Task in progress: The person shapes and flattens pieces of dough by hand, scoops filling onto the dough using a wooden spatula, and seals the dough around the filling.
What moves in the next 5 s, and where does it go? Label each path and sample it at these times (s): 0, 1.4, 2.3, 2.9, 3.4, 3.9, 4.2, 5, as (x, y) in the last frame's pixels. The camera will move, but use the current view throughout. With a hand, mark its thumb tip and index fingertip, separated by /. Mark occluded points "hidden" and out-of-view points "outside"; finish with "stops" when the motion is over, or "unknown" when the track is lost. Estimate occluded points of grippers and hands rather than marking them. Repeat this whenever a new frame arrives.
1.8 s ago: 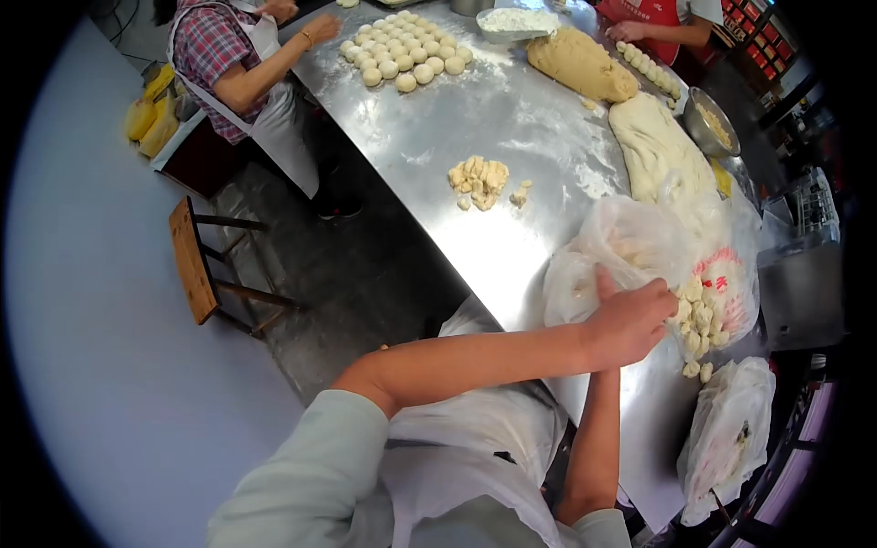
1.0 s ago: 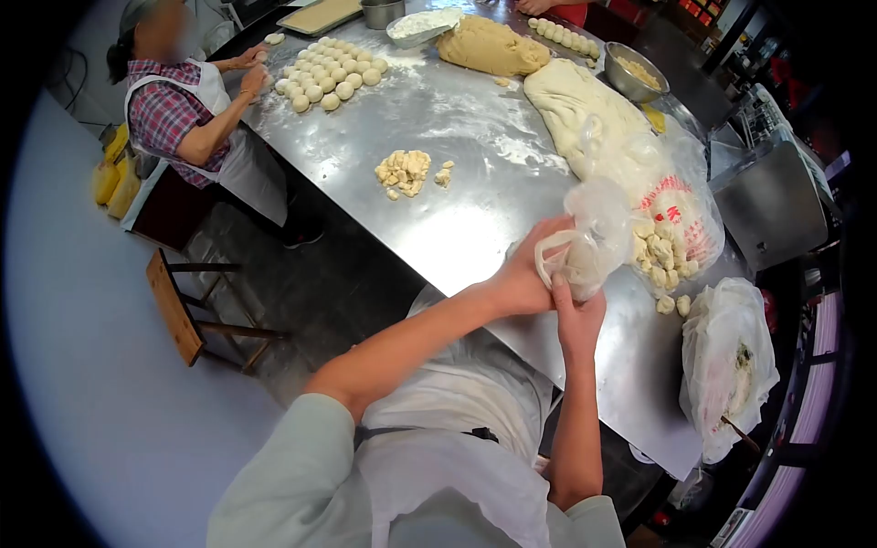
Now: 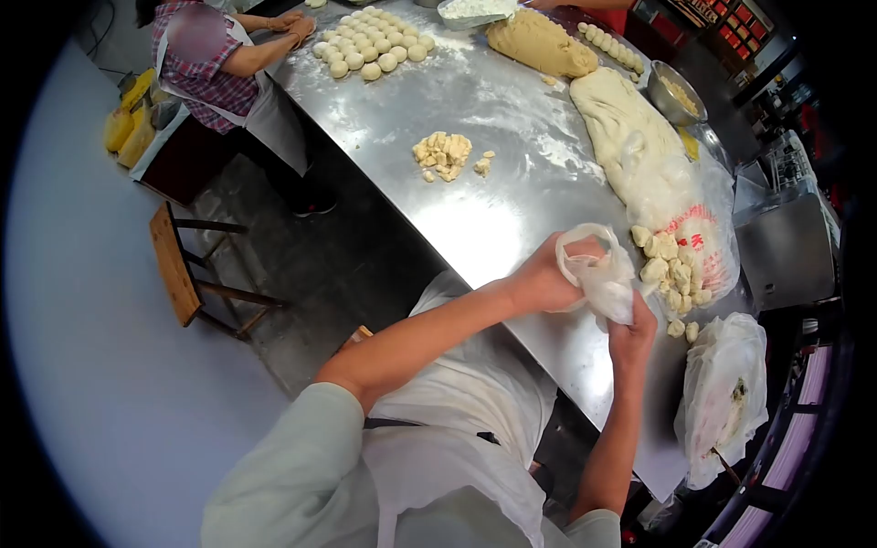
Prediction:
translucent plastic bag with dough inside: (600, 274) (569, 264) (571, 257) (565, 263) (568, 263) (584, 263) (601, 260) (475, 255)
small tan dough scrap: (551, 81) (540, 93) (491, 124) hidden hidden hidden hidden hidden
left hand: (606, 284)/(606, 267) (534, 95)/(539, 91) (483, 120)/(489, 119) (554, 42)/(563, 33) (523, 72)/(532, 60) (503, 308)/(496, 254) (571, 333)/(567, 247) (495, 292)/(485, 264)
right hand: (610, 306)/(616, 290) (607, 282)/(617, 274) (612, 284)/(619, 272) (604, 280)/(617, 276) (606, 282)/(616, 275) (612, 298)/(617, 287) (625, 288)/(629, 281) (475, 326)/(477, 280)

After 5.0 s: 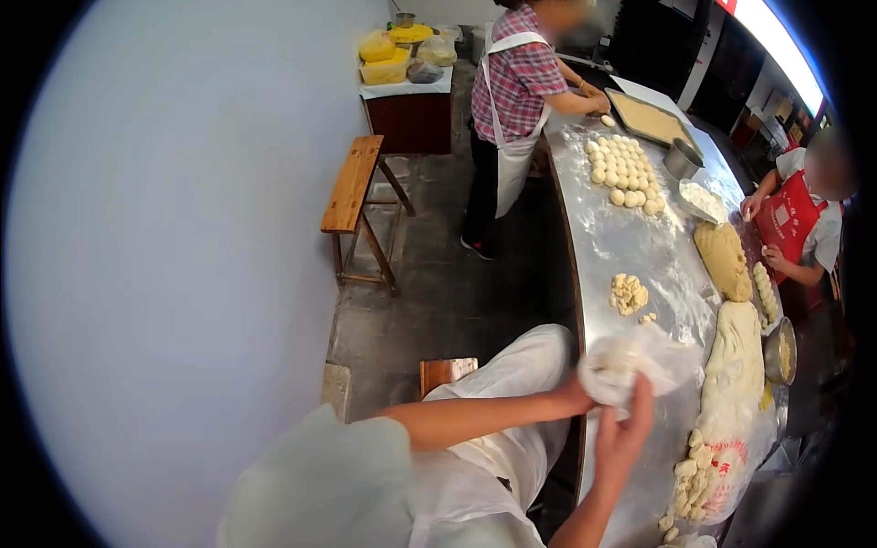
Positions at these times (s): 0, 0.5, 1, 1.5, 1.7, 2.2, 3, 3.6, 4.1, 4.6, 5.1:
translucent plastic bag with dough inside: (633, 364) (487, 265) (538, 215) (510, 116) (444, 87) (403, 57) (413, 52) (411, 32) (395, 34) hidden hidden
left hand: (621, 396)/(626, 376) (471, 301)/(468, 295) (505, 264)/(497, 259) (497, 202)/(489, 189) (451, 170)/(448, 164) (414, 129)/(410, 116) (370, 99)/(368, 98) (384, 78)/(380, 80) (383, 80)/(376, 82) (377, 92)/(378, 94) (390, 176)/(386, 185)
right hand: (606, 404)/(633, 377) (566, 359)/(567, 341) (583, 311)/(584, 291) (517, 196)/(523, 179) (461, 162)/(460, 146) (403, 112)/(404, 113) (429, 68)/(433, 67) (417, 42)/(423, 42) (385, 81)/(381, 80) (355, 94)/(363, 102) (374, 164)/(374, 170)

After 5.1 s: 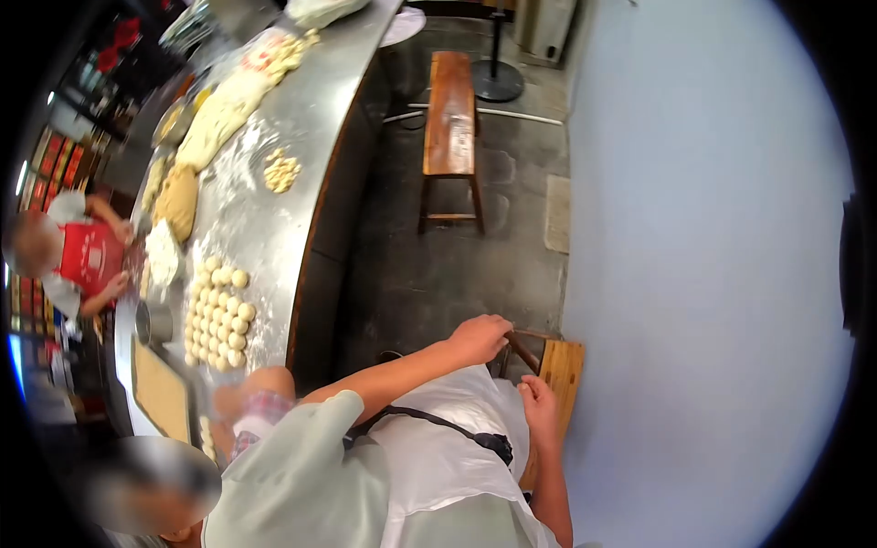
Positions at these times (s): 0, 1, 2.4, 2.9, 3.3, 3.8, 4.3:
left hand: (503, 343)/(508, 332) (329, 184)/(285, 192) (273, 146)/(268, 151) (275, 149)/(268, 154) (272, 152)/(251, 165) (271, 212)/(265, 217) (271, 215)/(273, 218)
right hand: (524, 387)/(524, 382) (472, 187)/(468, 188) (290, 100)/(287, 102) (287, 104)/(278, 106) (291, 107)/(284, 108) stops

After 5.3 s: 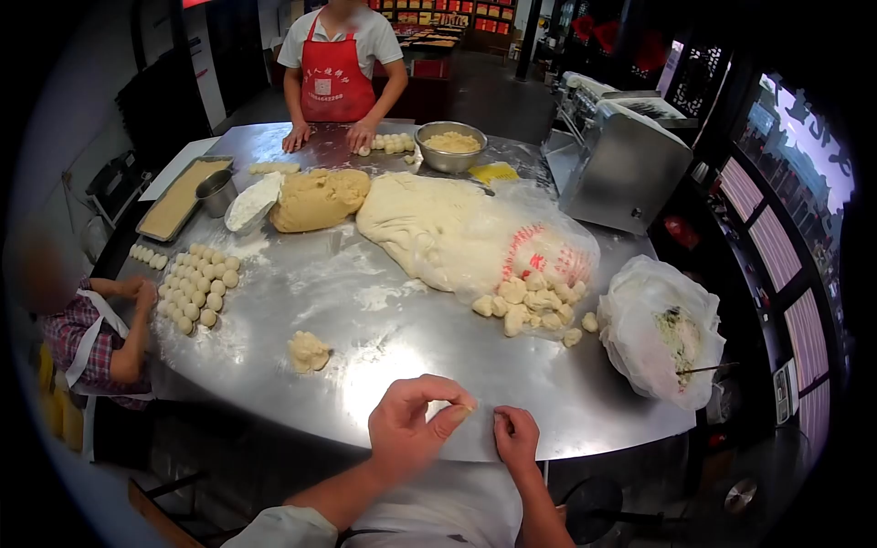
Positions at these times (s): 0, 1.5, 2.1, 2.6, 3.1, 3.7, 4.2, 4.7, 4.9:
white dough piece: hidden hidden hidden hidden hidden (549, 296) (516, 356) (480, 387) (470, 396)
left hand: (461, 410)/(444, 391) outside (460, 421)/(460, 399) (435, 414)/(429, 395) (443, 423)/(436, 407) (441, 420)/(440, 406) (443, 417)/(442, 401) (473, 390)/(472, 374) (459, 390)/(473, 382)
right hand: (498, 418)/(499, 413) (510, 425)/(509, 419) (509, 422)/(509, 419) (508, 422)/(508, 419) (507, 420)/(507, 417) (543, 294)/(553, 291) (526, 352)/(528, 342) (485, 392)/(479, 379) (468, 403)/(475, 385)

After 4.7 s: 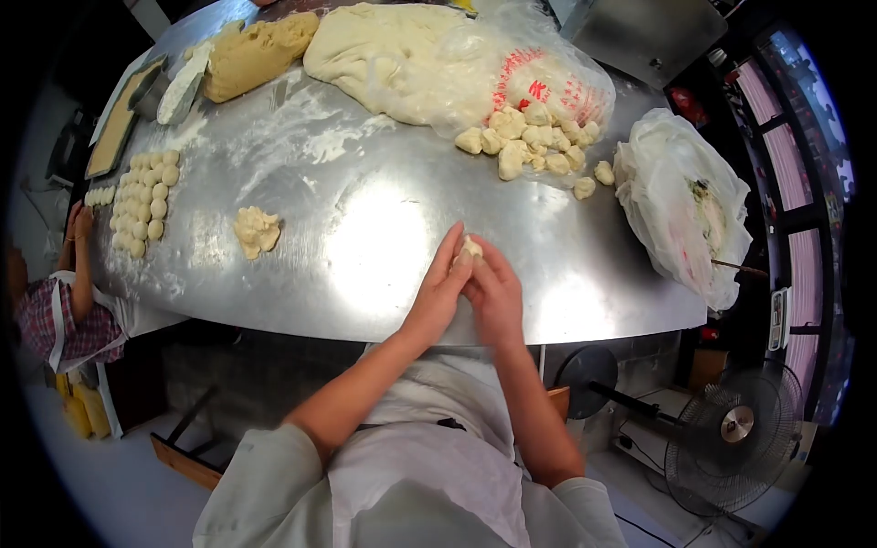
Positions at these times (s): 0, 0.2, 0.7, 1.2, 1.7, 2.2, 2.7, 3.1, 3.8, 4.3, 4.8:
white dough piece: (470, 249) (457, 263) (482, 254) (506, 246) (505, 253) (503, 260) (451, 194) stops
white dough piece: (511, 160) (511, 160) (511, 160) (511, 160) (511, 160) (511, 160) (511, 156) (518, 187) (500, 259) (551, 247) (498, 224)
small white dough piece: hidden hidden hidden hidden hidden hidden hidden hidden hidden (451, 251) (409, 194)
left hand: (461, 255)/(459, 232) (442, 256)/(461, 243) (426, 260)/(476, 269) (409, 282)/(414, 263) (411, 293)/(418, 279) (416, 294)/(423, 278) (416, 296)/(425, 282) (418, 298)/(428, 284) (475, 268)/(482, 236) (446, 251)/(452, 232) (418, 207)/(410, 176)
right hand: (477, 258)/(468, 239) (455, 275)/(463, 249) (450, 285)/(454, 263) (505, 245)/(526, 231) (472, 210)/(503, 175) (494, 255)/(515, 238) (499, 163)/(519, 139) (534, 187)/(525, 174) (497, 251)/(491, 245) (562, 220)/(553, 216) (489, 221)/(497, 201)

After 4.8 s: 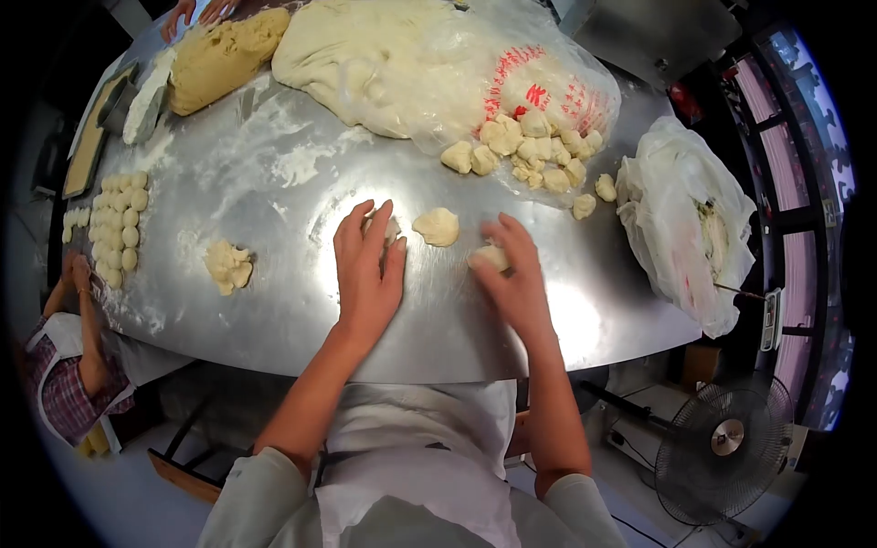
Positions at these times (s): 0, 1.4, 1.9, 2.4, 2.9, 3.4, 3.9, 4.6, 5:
white dough piece: hidden (508, 209) (484, 236) stops
white dough piece: (500, 134) (507, 126) (479, 136) (461, 181) (453, 178) (445, 176) stops
white dough piece: (534, 125) (534, 125) (528, 124) (500, 212) stops
white dough piece: hidden hidden (494, 127) (494, 127) (495, 137) (467, 137) (431, 153) (383, 176) (383, 176)
white dough piece: hidden hidden (511, 123) (511, 123) (522, 130) (483, 239) (452, 267) stops
white dough piece: hidden hidden hidden (539, 140) (539, 140) (539, 140) (540, 143) (461, 251) (396, 268)
left hand: (399, 245)/(389, 208) (497, 156)/(513, 134) (472, 129)/(469, 122) (467, 149)/(465, 141) (490, 144)/(486, 126) (459, 135)/(462, 128) (401, 202)/(406, 171) (472, 246)/(478, 226) (405, 274)/(411, 249)
right hand: (480, 258)/(489, 234) (517, 219)/(525, 212) (529, 140)/(539, 109) (536, 181)/(535, 170) (525, 144)/(534, 132) (490, 243)/(494, 229) (534, 148)/(552, 138) (527, 249)/(530, 236) (554, 184)/(569, 172)

